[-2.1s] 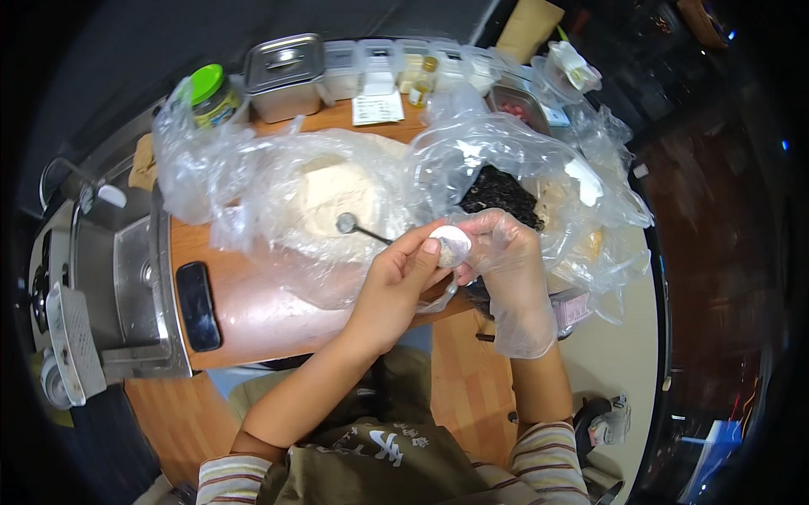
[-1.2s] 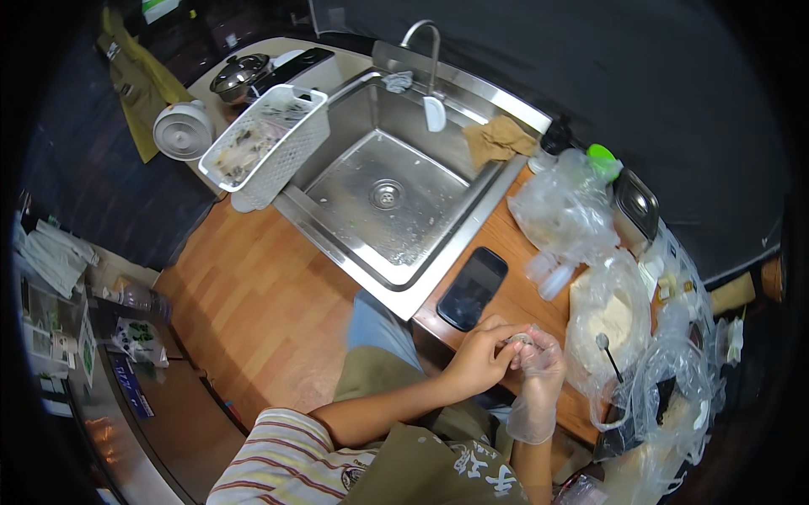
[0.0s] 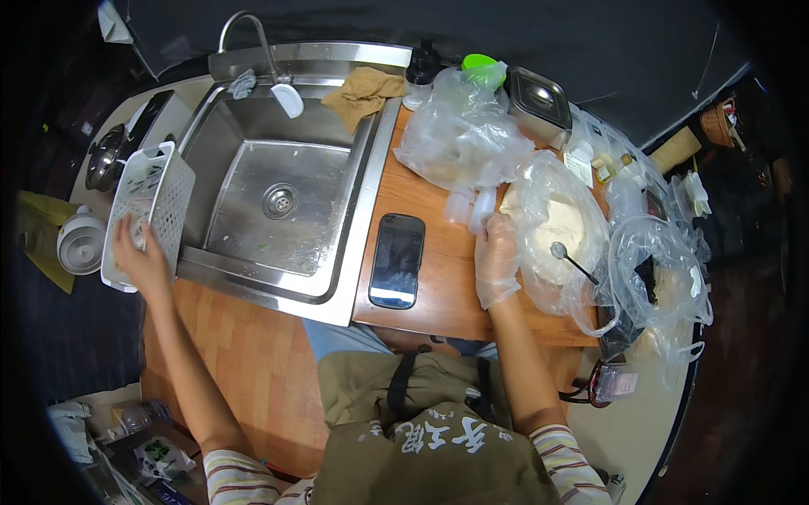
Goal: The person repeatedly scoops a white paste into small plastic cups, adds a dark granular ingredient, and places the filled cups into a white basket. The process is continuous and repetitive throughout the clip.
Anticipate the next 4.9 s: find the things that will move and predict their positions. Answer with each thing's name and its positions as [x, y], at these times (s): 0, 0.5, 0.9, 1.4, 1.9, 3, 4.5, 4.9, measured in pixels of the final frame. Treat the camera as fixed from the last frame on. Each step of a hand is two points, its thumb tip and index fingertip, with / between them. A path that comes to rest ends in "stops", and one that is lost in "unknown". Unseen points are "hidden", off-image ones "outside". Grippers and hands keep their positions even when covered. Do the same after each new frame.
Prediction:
long stack of clear plastic cups: [483, 210] [478, 221] [478, 223] [474, 210] [477, 211] [464, 235] [491, 251] [486, 211]
short stack of clear plastic lids: [458, 207] [457, 226] [463, 225] [445, 205] [449, 204] [460, 261] [480, 278] [447, 210]
left hand: [142, 223]/[127, 215] [452, 251]/[467, 204] [479, 243]/[475, 203] [473, 224]/[465, 207] [474, 227]/[463, 202] [455, 247]/[450, 229] [450, 262]/[451, 237] [461, 268]/[463, 239]
right hand: [485, 231]/[486, 220] [496, 236]/[496, 231] [499, 217]/[502, 210] [490, 197]/[492, 194] [490, 200]/[490, 197] [466, 240]/[472, 216] [493, 249]/[486, 240] [476, 254]/[478, 254]

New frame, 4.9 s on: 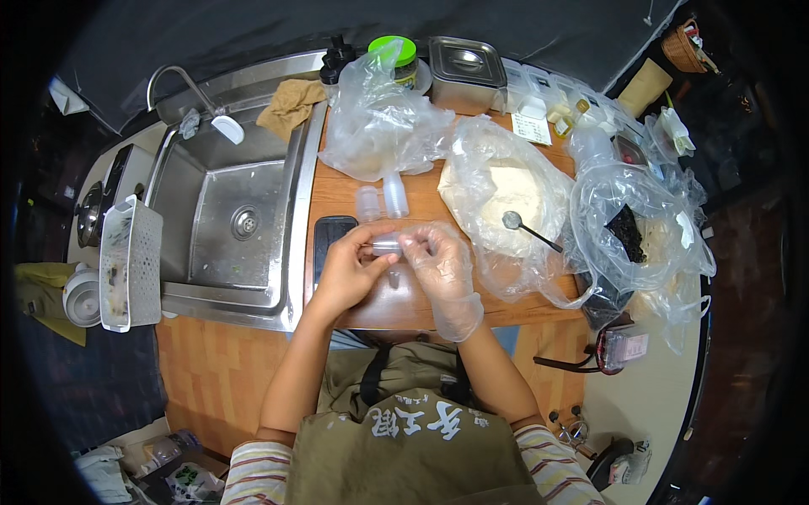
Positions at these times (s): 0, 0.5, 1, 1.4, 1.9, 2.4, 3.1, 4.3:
small clear lidded plastic cup: [386, 245] [381, 264] [345, 249] [338, 107] [365, 143] [362, 155] [291, 209] [488, 240]
translucent plastic bag of pale food: [379, 124] [379, 124] [379, 124] [386, 129] [392, 139] [372, 157] [336, 127] [351, 127]
left hand: [397, 260]/[394, 230] [389, 276]/[388, 253] [357, 250]/[356, 230] [352, 103]/[355, 102] [378, 148]/[379, 138] [367, 151]/[375, 160] [278, 199]/[285, 187] [479, 242]/[482, 227]
right hand: [407, 244]/[412, 242] [396, 261]/[393, 268] [425, 227]/[429, 216] [405, 186]/[444, 153] [387, 140]/[396, 124] [386, 174]/[367, 134] [357, 141]/[362, 109] [530, 239]/[528, 239]

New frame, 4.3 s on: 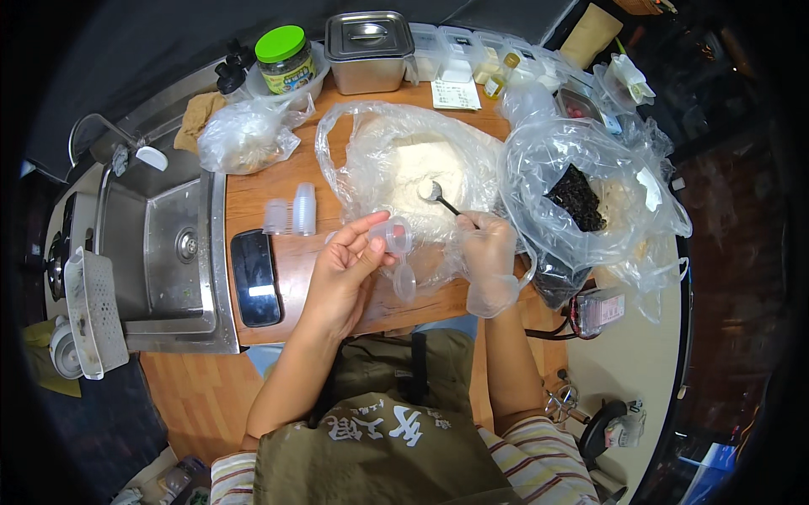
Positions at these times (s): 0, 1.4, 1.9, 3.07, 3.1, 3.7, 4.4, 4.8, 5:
small clear lidded plastic cup: [393, 235] [420, 199] [401, 207] [585, 205] [584, 204] [584, 205] [583, 227] [583, 241] [583, 242]
small black-handled spoon: [447, 205] [464, 196] [443, 210] stops
left hand: [380, 240]/[387, 220] [406, 200]/[415, 195] [379, 208]/[393, 201] [584, 202]/[580, 194] [584, 203]/[580, 194] [576, 206]/[578, 195] [579, 233]/[577, 204] [572, 244]/[581, 221] [578, 246]/[577, 223]
right hand: [460, 218]/[459, 218] [488, 225]/[489, 211] [540, 217]/[550, 202] [603, 205]/[603, 196] [601, 205]/[600, 196] [606, 206]/[605, 197] [636, 245]/[636, 241] [636, 239]/[638, 239] [644, 239]/[644, 240]

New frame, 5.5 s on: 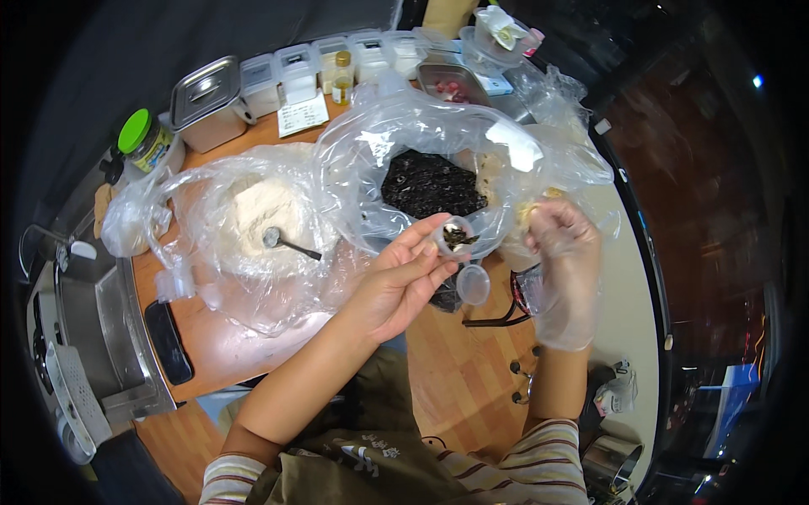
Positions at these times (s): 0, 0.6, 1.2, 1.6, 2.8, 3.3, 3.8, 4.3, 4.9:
small clear lidded plastic cup: [454, 236] [385, 235] [276, 245] [232, 281] [209, 347] [217, 351] [228, 349] [228, 350] [213, 342]
left hand: [433, 246]/[446, 217] [363, 247]/[380, 214] [250, 263]/[280, 227] [221, 298]/[247, 254] [203, 356]/[195, 324] [230, 371]/[201, 334] [243, 363]/[220, 333] [242, 367]/[224, 334] [223, 358]/[206, 324]
right hand: [533, 216]/[534, 211] [410, 247]/[386, 227] [312, 296]/[279, 224] [238, 302]/[230, 256] [220, 358]/[215, 333] [224, 358]/[215, 335] [227, 360]/[226, 329] [229, 357]/[228, 329] [211, 359]/[204, 333]

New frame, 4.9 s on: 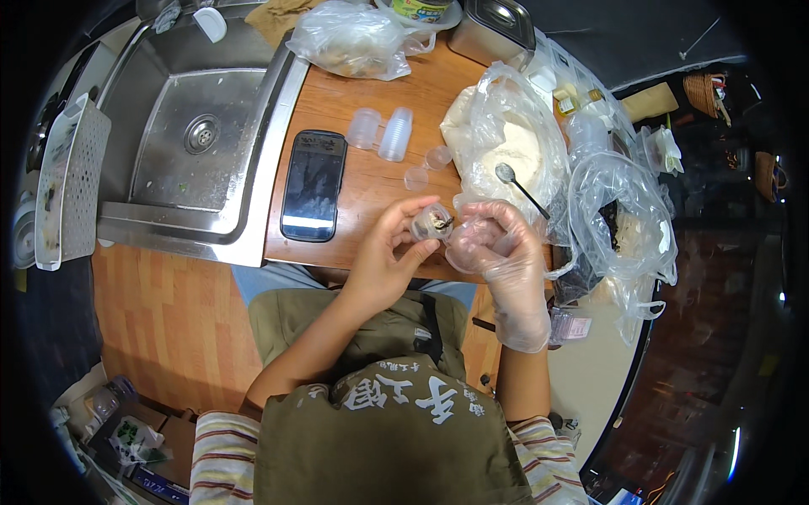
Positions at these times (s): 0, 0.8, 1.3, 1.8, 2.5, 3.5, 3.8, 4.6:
small clear lidded plastic cup: [432, 223] [448, 234] [437, 232] [435, 231] [443, 242] [412, 260] [410, 265] [449, 233]
left hand: [437, 245]/[434, 202] [435, 257]/[451, 203] [437, 245]/[439, 200] [428, 240]/[431, 198] [434, 251]/[441, 214] [414, 279]/[438, 228] [412, 278]/[435, 223] [393, 257]/[404, 222]
right hand: [456, 242]/[464, 214] [450, 249]/[462, 215] [445, 245]/[452, 229] [436, 258]/[449, 217] [438, 263]/[452, 232] [423, 268]/[426, 247] [419, 275]/[418, 255] [464, 233]/[455, 208]

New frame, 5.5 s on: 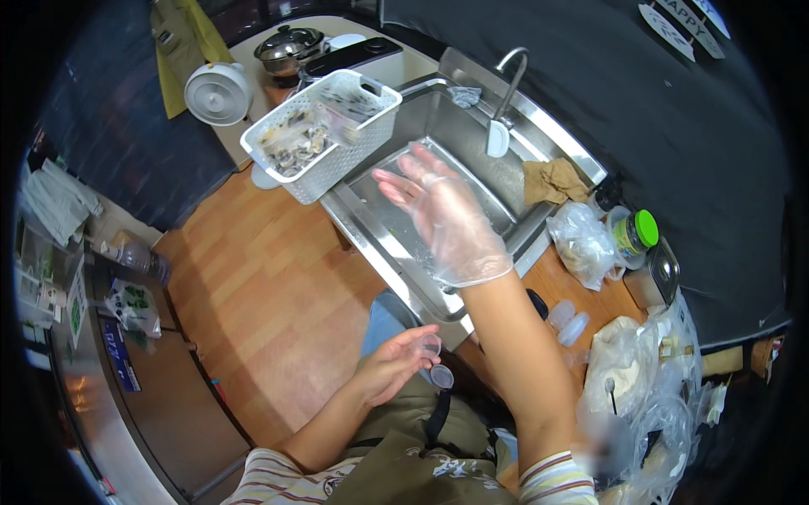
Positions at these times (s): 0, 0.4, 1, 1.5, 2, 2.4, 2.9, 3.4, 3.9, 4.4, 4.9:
small clear lidded plastic cup: [427, 346] [500, 361] [594, 411] [607, 386] [621, 382] [611, 379] [644, 434] [648, 448] stops
small black-handled spoon: [612, 395] [612, 395] [610, 394] [613, 395] [632, 400] [617, 393] [607, 393] stops
left hand: [422, 351]/[436, 328] [494, 356]/[505, 348] [594, 405]/[598, 399] [609, 379]/[605, 377] [620, 373]/[618, 376] [612, 371]/[613, 375] [651, 425]/[645, 427] [652, 441]/[649, 442] unknown
right hand: [406, 162]/[410, 156] [564, 373]/[556, 360] [608, 406]/[608, 407] [613, 409]/[610, 410] [630, 419]/[637, 413] [619, 412]/[622, 410] [630, 448]/[636, 444] [652, 451]/[656, 447] [656, 452]/[657, 451] [650, 453]/[655, 447] [659, 451]/[663, 446]

